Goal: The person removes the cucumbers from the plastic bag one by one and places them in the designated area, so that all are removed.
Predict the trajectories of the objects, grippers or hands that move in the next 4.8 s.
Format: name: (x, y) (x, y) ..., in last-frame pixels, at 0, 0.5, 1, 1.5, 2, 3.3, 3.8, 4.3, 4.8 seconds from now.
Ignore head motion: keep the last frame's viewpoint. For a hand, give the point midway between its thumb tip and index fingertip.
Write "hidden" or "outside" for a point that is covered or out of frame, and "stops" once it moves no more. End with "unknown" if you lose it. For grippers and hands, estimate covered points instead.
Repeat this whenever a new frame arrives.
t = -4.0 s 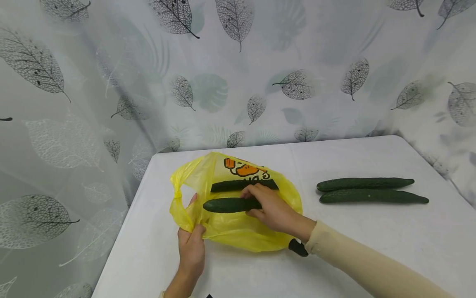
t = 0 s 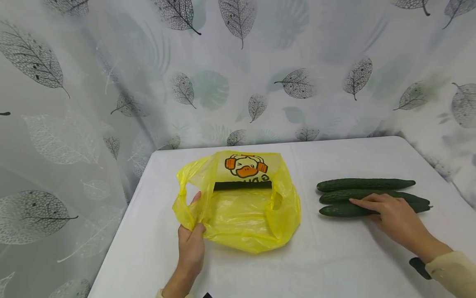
right hand: (362, 209) (363, 213) (360, 215) (331, 209) (290, 203) (224, 180) (228, 188) (235, 193) (239, 194)

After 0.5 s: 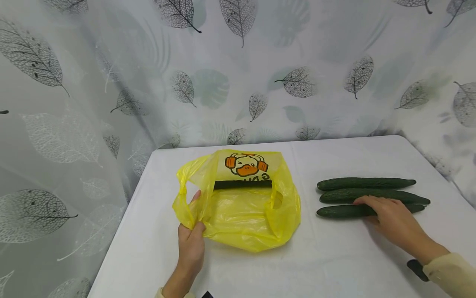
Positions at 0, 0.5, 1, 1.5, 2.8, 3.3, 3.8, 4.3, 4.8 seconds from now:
right hand: (363, 212) (360, 215) (331, 208) (291, 202) (224, 179) (228, 187) (235, 192) (239, 193) (240, 194)

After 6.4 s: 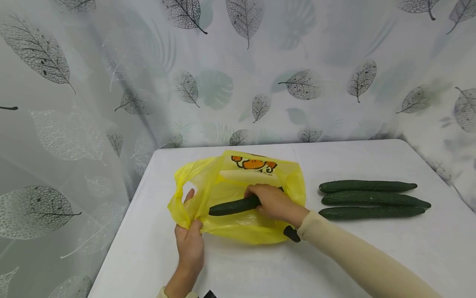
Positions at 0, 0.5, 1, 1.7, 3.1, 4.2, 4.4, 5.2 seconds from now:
yellow plastic bag: (237, 195) (237, 212) (233, 205) stops
green cucumber: (248, 203) (246, 200) (242, 188) (276, 158) (337, 202) (371, 228) stops
left hand: (197, 207) (196, 206) (195, 206) (194, 209) (192, 209) (191, 214) (192, 216) (190, 211)
right hand: (253, 204) (248, 203) (245, 195) (272, 163) (330, 206) (367, 229) stops

